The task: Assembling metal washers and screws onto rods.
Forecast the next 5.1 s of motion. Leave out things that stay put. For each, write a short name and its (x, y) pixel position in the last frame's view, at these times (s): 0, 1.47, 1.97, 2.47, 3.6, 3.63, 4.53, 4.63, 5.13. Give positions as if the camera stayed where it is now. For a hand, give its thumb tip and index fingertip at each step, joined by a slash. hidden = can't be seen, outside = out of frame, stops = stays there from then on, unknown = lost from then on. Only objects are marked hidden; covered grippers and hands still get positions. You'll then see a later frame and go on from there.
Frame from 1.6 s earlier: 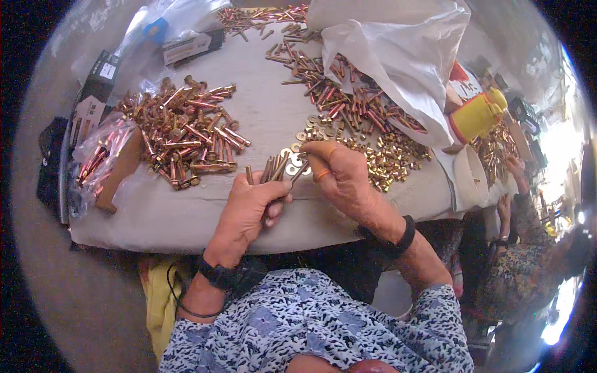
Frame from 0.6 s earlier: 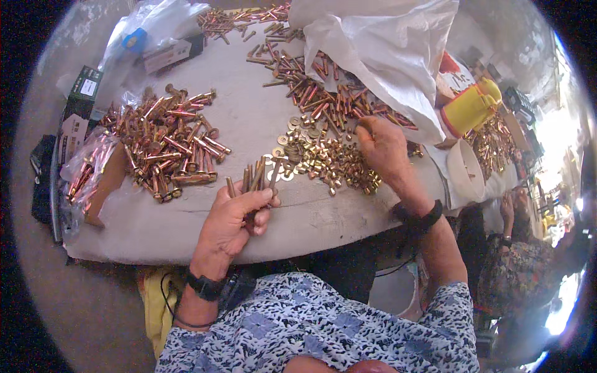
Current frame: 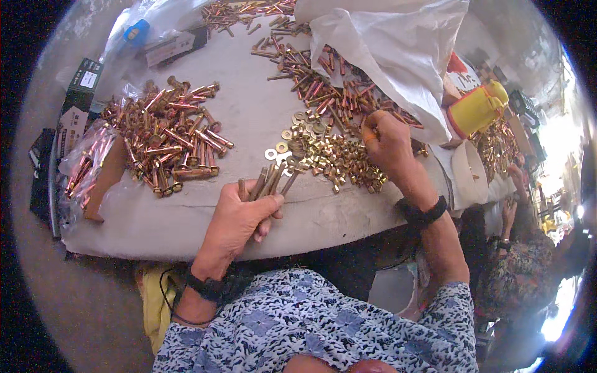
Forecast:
bunch of brass bolts: (262, 184) (278, 193) (280, 193) (282, 193) (274, 187) stops
brass threaded bolt: (289, 184) (301, 197) (302, 199) (303, 197) (299, 201) stops
flat brass washer: (297, 170) (312, 188) (311, 191) (311, 190) hidden hidden hidden hidden hidden
copper-colored metal sleeve: hidden (330, 171) (330, 180) (332, 178) (310, 199) stops
small brass cone nut: hidden hidden hidden hidden (361, 179) (358, 180) (322, 191) stops
left hand: (280, 198)/(276, 206) (290, 207)/(285, 214) (290, 210)/(287, 212) (290, 208)/(282, 216) (292, 200)/(280, 212) (293, 199)/(281, 212) (289, 197)/(279, 206) (291, 199)/(280, 207) (287, 199)/(277, 210)
right hand: (366, 129)/(369, 121) (336, 174)/(336, 153) (337, 182)/(332, 165) (341, 177)/(337, 165) (358, 183)/(360, 176) (357, 183)/(362, 175) (332, 196)/(322, 187) (331, 199)/(322, 188) (322, 199)/(321, 189)

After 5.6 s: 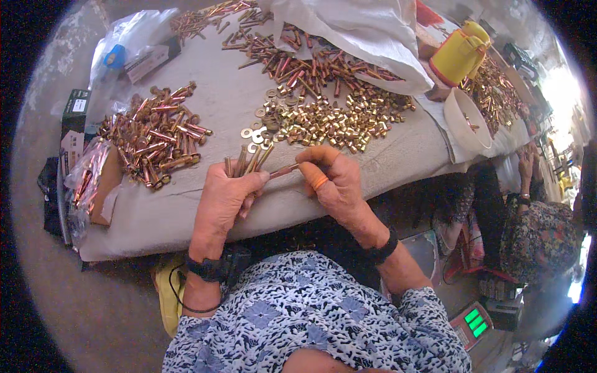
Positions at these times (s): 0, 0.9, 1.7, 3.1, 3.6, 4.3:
bunch of brass bolts: (248, 161) (251, 162) (260, 161) (133, 133) (203, 167) (235, 175)
brass threaded bolt: (275, 174) (278, 173) (287, 174) hidden hidden hidden
small brass cone nut: (298, 165) (304, 163) (316, 167) hidden hidden hidden
brass threaded bolt: hidden hidden hidden hidden (222, 154) (258, 165)
left hand: (264, 173)/(257, 184) (271, 175)/(263, 179) (275, 174)/(267, 182) (155, 128)/(158, 134) (224, 169)/(224, 181) (253, 179)/(251, 192)
right hand: (303, 169)/(301, 162) (305, 163)/(307, 171) (319, 168)/(322, 164) (265, 150)/(268, 129) (259, 156)/(257, 145) (267, 150)/(268, 145)

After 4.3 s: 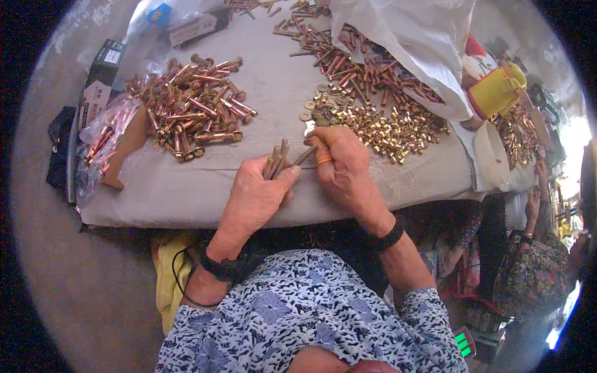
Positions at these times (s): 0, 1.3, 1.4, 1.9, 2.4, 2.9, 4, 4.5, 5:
bunch of brass bolts: (277, 161) (283, 157) (285, 158) (290, 162) (294, 168) (301, 177) (315, 191) (315, 192) (308, 175)
brass threaded bolt: (303, 157) (318, 158) (320, 159) (324, 164) (329, 169) (334, 180) (343, 192) (343, 193) (339, 177)
flat brass washer: (311, 142) (308, 166) (310, 166) (313, 171) (316, 174) (321, 183) (331, 192) (331, 195) (327, 180)
left hand: (295, 169)/(290, 182) (306, 168)/(302, 171) (308, 169)/(302, 172) (312, 175)/(305, 177) (313, 180)/(307, 177) (316, 187)/(309, 184) (323, 199)/(314, 192) (322, 200)/(313, 195) (319, 184)/(312, 182)
right hand: (314, 144)/(316, 138) (430, 135)/(434, 129) (438, 133)/(442, 130) (429, 122)/(431, 123) (408, 111)/(407, 105) (426, 118)/(428, 117) (390, 82)/(389, 74) (369, 79)/(367, 74) (397, 79)/(396, 73)

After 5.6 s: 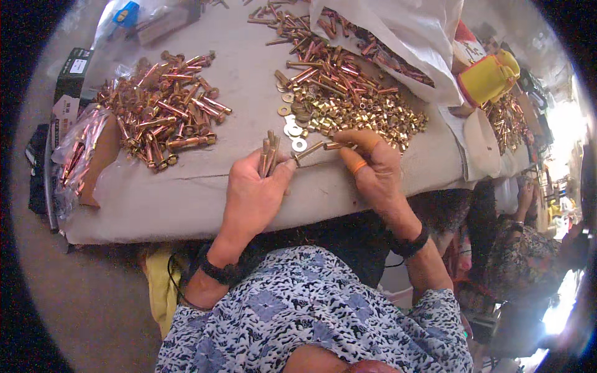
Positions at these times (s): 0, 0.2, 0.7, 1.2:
bunch of brass bolts: (269, 154) (271, 157) (272, 157) (279, 163)
brass threaded bolt: (309, 151) (309, 154) (310, 156) (313, 165)
copper-colored metal sleeve: (338, 145) (337, 147) (338, 149) (341, 157)
right hand: (347, 150)/(342, 135) (346, 152)/(340, 138) (349, 152)/(345, 139) (350, 158)/(346, 150)

